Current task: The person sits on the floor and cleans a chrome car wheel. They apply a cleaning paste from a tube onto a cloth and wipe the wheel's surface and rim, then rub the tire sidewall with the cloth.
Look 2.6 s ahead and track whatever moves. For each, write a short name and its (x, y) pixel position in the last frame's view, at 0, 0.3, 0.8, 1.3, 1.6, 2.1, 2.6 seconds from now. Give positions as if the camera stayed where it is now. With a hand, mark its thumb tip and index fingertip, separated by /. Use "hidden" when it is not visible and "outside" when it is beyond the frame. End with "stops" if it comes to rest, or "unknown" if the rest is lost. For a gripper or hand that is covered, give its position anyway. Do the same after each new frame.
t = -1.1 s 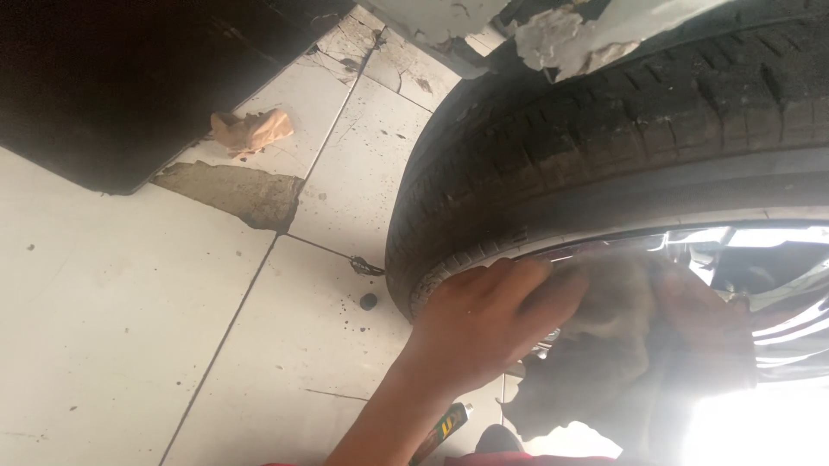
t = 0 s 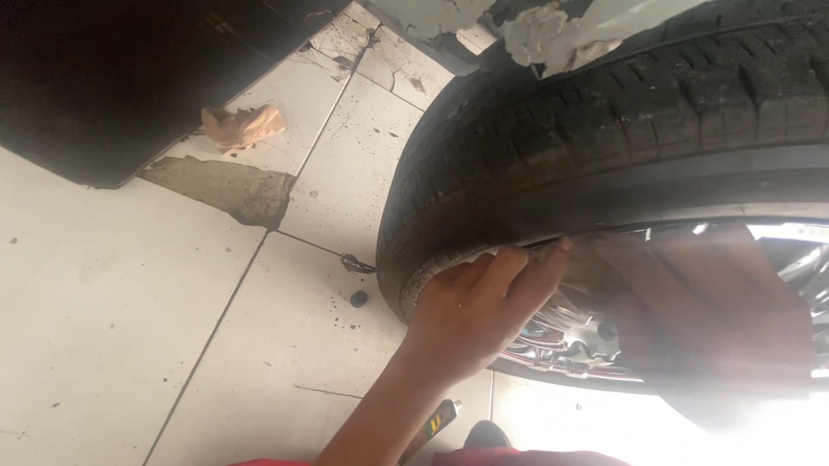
grey-brown cleaning cloth: (589, 268) (583, 270) (590, 274) (594, 283) (598, 282) (595, 286) (584, 293)
left hand: (527, 282)/(562, 247) (518, 283)/(544, 244) (533, 280)/(548, 247) (561, 304)/(562, 287) (554, 290)/(540, 282) (564, 288)/(550, 276) (545, 274)/(557, 250)
right hand: (726, 295)/(729, 269) (590, 305)/(624, 246) (614, 300)/(631, 273) (635, 324)/(665, 299) (630, 325)/(638, 293) (631, 317)/(605, 246) (614, 290)/(622, 254)

